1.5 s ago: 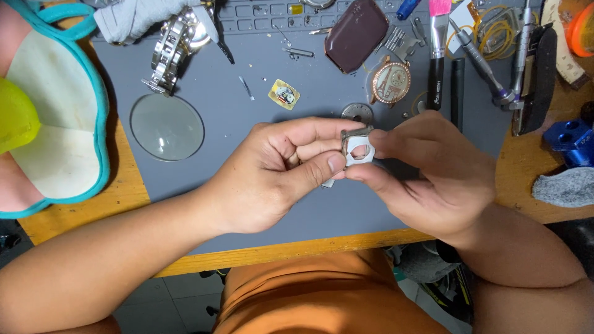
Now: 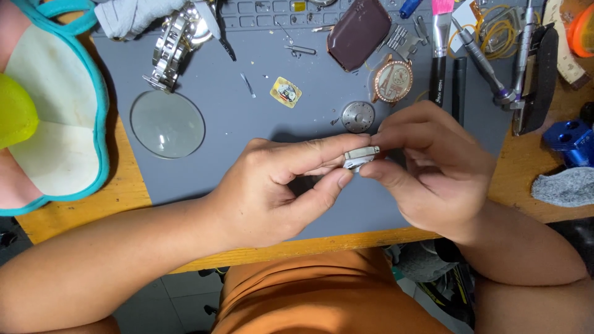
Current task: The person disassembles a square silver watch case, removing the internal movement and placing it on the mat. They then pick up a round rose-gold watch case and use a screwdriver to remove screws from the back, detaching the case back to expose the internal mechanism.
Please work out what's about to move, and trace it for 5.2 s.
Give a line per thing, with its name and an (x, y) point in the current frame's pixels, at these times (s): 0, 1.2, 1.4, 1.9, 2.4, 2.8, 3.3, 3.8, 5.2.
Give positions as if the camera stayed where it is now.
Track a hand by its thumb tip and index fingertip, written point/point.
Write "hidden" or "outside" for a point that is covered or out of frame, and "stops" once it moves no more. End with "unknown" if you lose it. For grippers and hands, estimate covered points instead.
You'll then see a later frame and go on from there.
square silver watch case: (361, 156) (344, 132) (346, 134) (348, 139) (310, 89) (316, 96) (305, 98) (312, 102) (309, 101)
white plastic movement holder: (357, 162) (345, 133) (351, 140) (347, 175) (337, 176) (324, 177) (309, 178) hidden (300, 182)
left hand: (344, 175)/(364, 137) (336, 148)/(352, 115) (335, 152)/(352, 115) (334, 153)/(353, 118) (298, 100)/(309, 62) (305, 106)/(316, 69) (293, 103)/(310, 73) (299, 108)/(316, 74) (299, 106)/(313, 75)
right hand: (365, 169)/(378, 139) (346, 158)/(347, 151) (355, 163)/(351, 153) (367, 166)/(366, 154) (341, 189)/(338, 171) (334, 191)/(333, 173) (336, 184)/(318, 182) (315, 178)/(294, 176) (310, 189)/(305, 180)

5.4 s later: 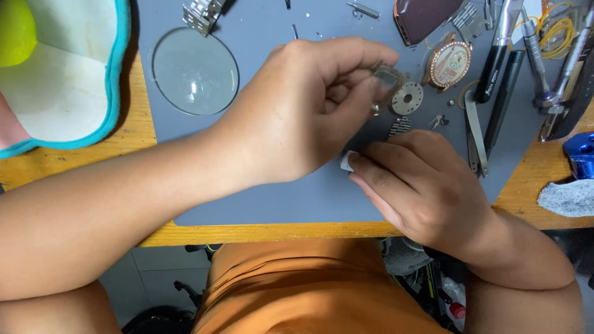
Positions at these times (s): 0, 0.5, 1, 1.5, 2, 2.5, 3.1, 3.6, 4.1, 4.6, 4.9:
square silver watch case: (384, 83) (378, 93) (361, 112) (389, 91) outside outside (409, 81) (408, 101) (412, 100) (402, 85) (404, 88)
white plastic movement holder: (348, 161) (347, 161) (356, 161) (411, 133) (470, 100) hidden hidden hidden hidden (477, 103) (477, 103)
yellow watch movement with dial: (337, 51) (337, 51) (337, 51) (337, 51) (337, 51) (338, 54) (425, 100) (393, 103) (396, 98) (386, 86) (387, 89)
left hand: (362, 89)/(405, 84) (359, 95)/(381, 100) (345, 112)/(343, 117) (387, 79)/(396, 75) outside outside (389, 74)/(413, 56) (395, 98)/(412, 79) (400, 118)/(413, 86) (401, 91)/(408, 67) (395, 86)/(410, 67)
right hand: (355, 171)/(353, 160) (355, 173)/(352, 163) (362, 178)/(367, 168) (410, 146)/(426, 120) (453, 120)/(475, 104) (340, 80)/(350, 57) (438, 122)/(464, 109) (423, 115)/(422, 98) (417, 115)/(421, 99) (381, 162)/(396, 157) (381, 169)/(377, 151)

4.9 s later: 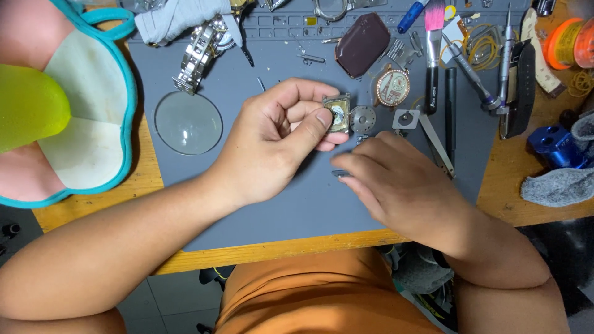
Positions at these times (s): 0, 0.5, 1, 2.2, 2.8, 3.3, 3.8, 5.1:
square silver watch case: (337, 114) (347, 124) (352, 127) (365, 161) (360, 152) (355, 151) (354, 161) (362, 177)
yellow watch movement with dial: (337, 115) (348, 124) (351, 128) hidden hidden hidden hidden hidden
rectangular steel case back: (341, 173) (377, 136) (357, 125) (365, 160) (359, 151) (356, 149) (348, 160) (355, 175)
left hand: (327, 115)/(340, 99) (335, 127)/(350, 106) (337, 135)/(355, 112) (336, 165)/(364, 148) (342, 164)/(357, 131) (335, 157)/(338, 149) (342, 163)/(349, 157) (354, 182)/(367, 167)
right hand: (346, 180)/(337, 166) (383, 162)/(382, 133) (362, 134)/(366, 119) (361, 168)/(372, 157) (364, 163)/(371, 147) (354, 164)/(359, 138) (343, 183)/(362, 140) (369, 190)/(381, 182)

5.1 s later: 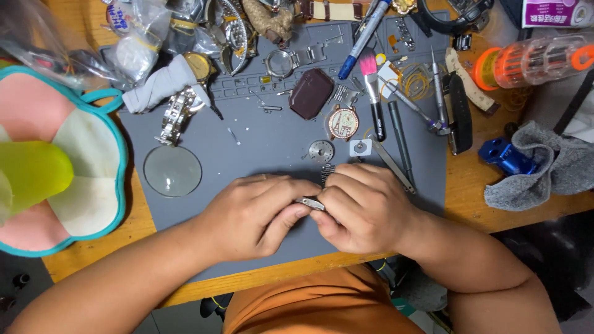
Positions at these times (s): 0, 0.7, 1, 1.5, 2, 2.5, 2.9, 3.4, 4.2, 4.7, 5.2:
square silver watch case: (312, 203) (311, 195) (312, 181) (318, 169) (321, 172) (318, 169) (326, 187) (324, 201) (296, 142) (276, 105) (270, 114)
yellow watch movement with dial: hidden hidden (313, 181) (319, 171) (320, 172) (319, 174) hidden hidden (296, 140) (276, 104) hidden
rectangular steel case back: (313, 200) (305, 196) hidden hidden hidden (309, 164) (317, 183) (316, 195) hidden hidden hidden
left hand: (304, 208)/(317, 194) (302, 207)/(308, 188) (292, 194)/(301, 187) (296, 184)/(303, 155) (295, 178)/(314, 159) (296, 181)/(305, 163) (299, 198)/(304, 178) (279, 203)/(308, 196) (280, 159)/(278, 147) (263, 130)/(258, 129) (250, 157)/(248, 148)
right hand: (315, 214)/(333, 206) (318, 209)/(323, 190) (316, 209)/(318, 164) (320, 183)/(326, 159) (319, 195)/(331, 163) (324, 178)/(328, 163) (332, 185)/(332, 180) (330, 188)/(328, 191) (351, 163)/(361, 154) (329, 205)/(344, 191) (350, 180)/(344, 165)

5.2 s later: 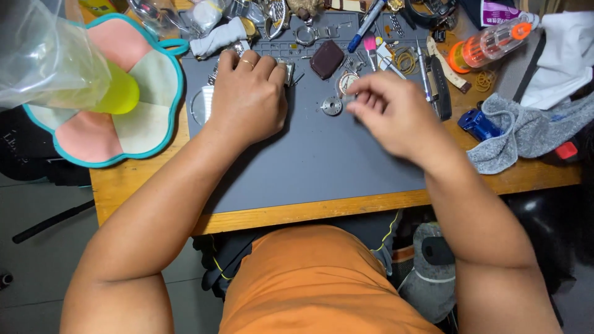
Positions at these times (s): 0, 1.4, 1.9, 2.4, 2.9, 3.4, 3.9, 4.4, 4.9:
square silver watch case: (288, 72) (277, 66) stops
round rose-gold watch case: (349, 84) (312, 87) (320, 94) (315, 90) (296, 83) (299, 87) (301, 84) (301, 78) (305, 85)
silver precision screwdriver: (394, 68) (394, 68) (394, 68) (394, 68) (394, 68) (394, 71) (393, 73) (363, 74) (342, 97)
left hand: (274, 87)/(273, 80) (321, 77)/(325, 82) (319, 83)/(326, 86) (318, 77)/(325, 80) (314, 69)/(320, 62) (318, 74)/(324, 61) (320, 80)/(324, 58) (307, 65)/(317, 56) (302, 59)/(319, 64)

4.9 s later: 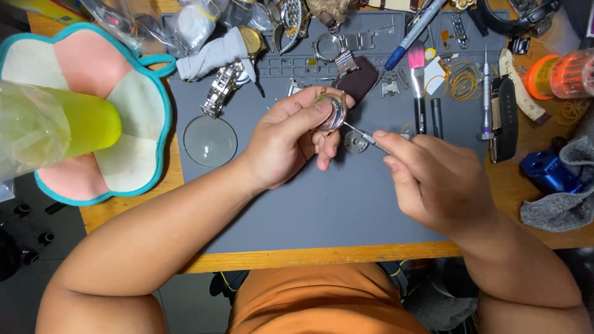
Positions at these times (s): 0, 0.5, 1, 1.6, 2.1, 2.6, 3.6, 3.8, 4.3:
round rose-gold watch case: (330, 111) (330, 115) (332, 126) (331, 128) (326, 126) (326, 124) (332, 121) (330, 120) (325, 125)
silver precision screwdriver: (376, 143) (377, 144) (365, 154) (363, 154) (357, 150) (359, 151) (349, 165) (365, 164) (396, 147)
left hand: (327, 105)/(349, 106) (332, 110)/(352, 108) (327, 105)/(349, 121) (328, 109)/(343, 125) (321, 103)/(339, 122) (319, 103)/(338, 121) (333, 103)/(354, 109) (339, 113)/(353, 118) (331, 128)/(340, 117)
right hand: (394, 154)/(379, 138) (397, 154)/(380, 139) (386, 167)/(369, 149) (379, 167)/(364, 151) (374, 157)/(359, 146) (373, 160)/(359, 149) (365, 173)/(353, 157) (372, 172)/(368, 155) (394, 152)/(391, 134)

